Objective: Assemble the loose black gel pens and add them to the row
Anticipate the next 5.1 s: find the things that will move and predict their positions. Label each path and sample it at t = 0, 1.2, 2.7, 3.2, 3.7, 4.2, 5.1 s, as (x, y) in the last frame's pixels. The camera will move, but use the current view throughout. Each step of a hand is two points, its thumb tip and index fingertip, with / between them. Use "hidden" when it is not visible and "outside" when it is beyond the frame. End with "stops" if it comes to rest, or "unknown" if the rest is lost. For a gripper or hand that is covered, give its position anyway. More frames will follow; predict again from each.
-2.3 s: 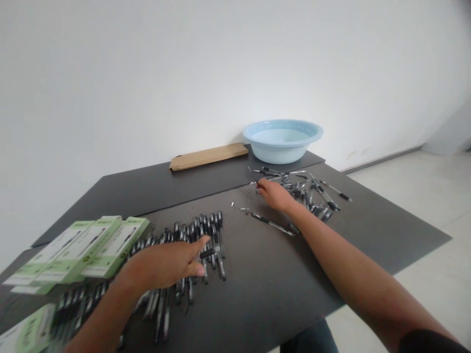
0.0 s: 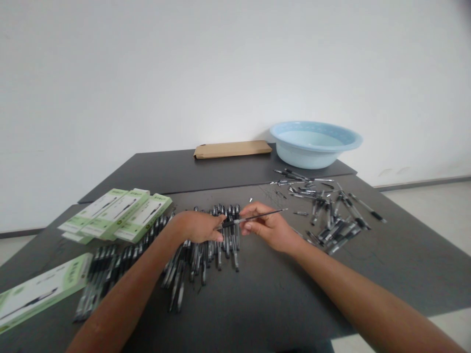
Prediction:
clear pen barrel with black grip: (227, 224) (223, 223) (220, 224) (221, 226) (220, 222) (216, 218) (216, 216)
thin black ink refill: (262, 214) (262, 214) (257, 215) (258, 216) (256, 211) (247, 206) (246, 204)
small silver pen tip cone: (251, 200) (251, 200) (251, 200) (255, 202) (260, 204) (271, 196) (269, 197)
left hand: (220, 239)/(224, 223) (216, 238)/(219, 216) (209, 240)/(217, 218) (209, 245)/(218, 227) (209, 240)/(217, 224) (208, 234)/(212, 226) (210, 232)/(211, 223)
right hand: (245, 227)/(243, 217) (277, 198)/(275, 196) (252, 200)/(249, 199) (251, 204)/(248, 201) (260, 200)/(258, 200) (271, 197)/(272, 195) (271, 198)/(272, 196)

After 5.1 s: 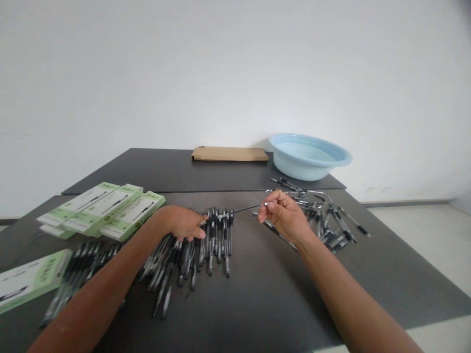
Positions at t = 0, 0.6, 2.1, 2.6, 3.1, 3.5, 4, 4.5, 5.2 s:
clear pen barrel with black grip: (211, 220) (212, 221) (216, 226) (216, 226) (217, 227) (218, 227) (219, 229) (220, 231) (222, 232)
thin black ink refill: (242, 210) (240, 211) (236, 218) (234, 220) (232, 222) (232, 223) (230, 226) (230, 228) hidden
small silver pen tip cone: (266, 204) (262, 206) (252, 214) (250, 215) (248, 218) (246, 219) (243, 223) (241, 225) (238, 229)
left hand: (204, 235)/(206, 226) (204, 236)/(206, 229) (205, 242)/(209, 230) (206, 243)/(209, 230) (206, 244)/(210, 231) (206, 245)/(209, 233) (208, 246)/(210, 232) (210, 247)/(212, 228) (211, 250)/(213, 229)
right hand: (269, 205)/(270, 203) (265, 207)/(265, 205) (255, 215)/(256, 215) (255, 216)/(254, 216) (253, 219)/(252, 219) (251, 221)/(250, 220) (248, 224)/(246, 223) (246, 226)/(245, 226) (243, 231)/(242, 231)

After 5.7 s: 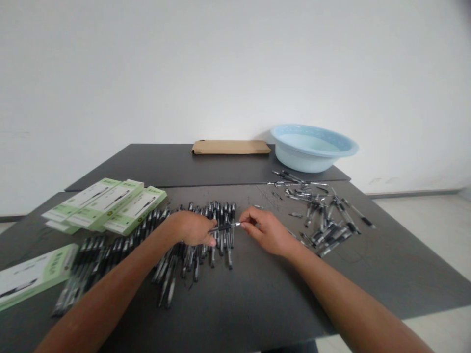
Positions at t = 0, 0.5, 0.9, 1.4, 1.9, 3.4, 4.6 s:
right hand: (243, 226)/(242, 227) (243, 227)/(242, 227) (243, 228)/(241, 228) (242, 229)/(241, 229) (242, 229)/(243, 232) (242, 235)/(240, 232) (241, 237)/(240, 234)

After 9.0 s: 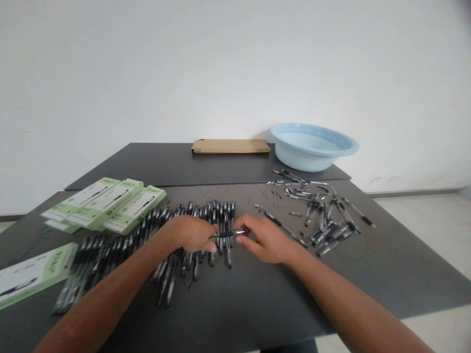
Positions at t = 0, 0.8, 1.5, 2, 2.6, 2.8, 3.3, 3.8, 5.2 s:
left hand: (214, 250)/(216, 233) (213, 251)/(215, 238) (213, 252)/(214, 238) (214, 252)/(215, 238) (214, 253)/(215, 238) (214, 253)/(214, 240) stops

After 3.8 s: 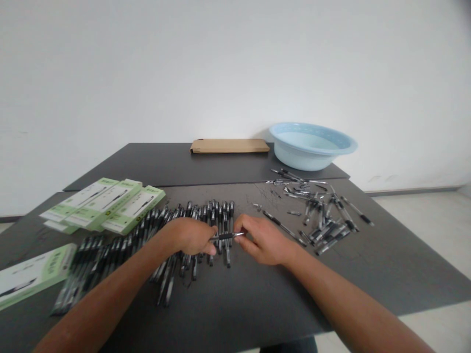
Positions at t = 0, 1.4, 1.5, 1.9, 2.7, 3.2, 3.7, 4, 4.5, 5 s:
clear pen barrel with black grip: (224, 236) (224, 237) (224, 237) (224, 239) (225, 238) (223, 236) (217, 225) (218, 228) (220, 229) (220, 231)
small silver pen tip cone: (239, 234) (236, 234) (236, 234) (237, 237) (239, 236) (238, 234) (231, 221) (232, 224) (233, 226) hidden
clear pen cap with black clip: (275, 194) (275, 194) (275, 194) (275, 194) (276, 194) (282, 185) (243, 214) (240, 220) (234, 226) (233, 227)
left hand: (213, 252)/(213, 239) (211, 255)/(211, 242) (211, 255)/(211, 244) (210, 258)/(211, 244) (210, 254)/(217, 234) (207, 252)/(214, 232) (204, 244)/(210, 224) (204, 247)/(211, 228) (207, 250)/(211, 231) (208, 252)/(212, 232)
right hand: (238, 242)/(238, 238) (236, 239)/(239, 238) (236, 239)/(239, 240) (236, 240)/(240, 241) (276, 193)/(277, 191) (281, 189)/(279, 187) (247, 215)/(249, 211) (245, 223)/(243, 218) (236, 229)/(236, 226) (234, 230)/(234, 232)

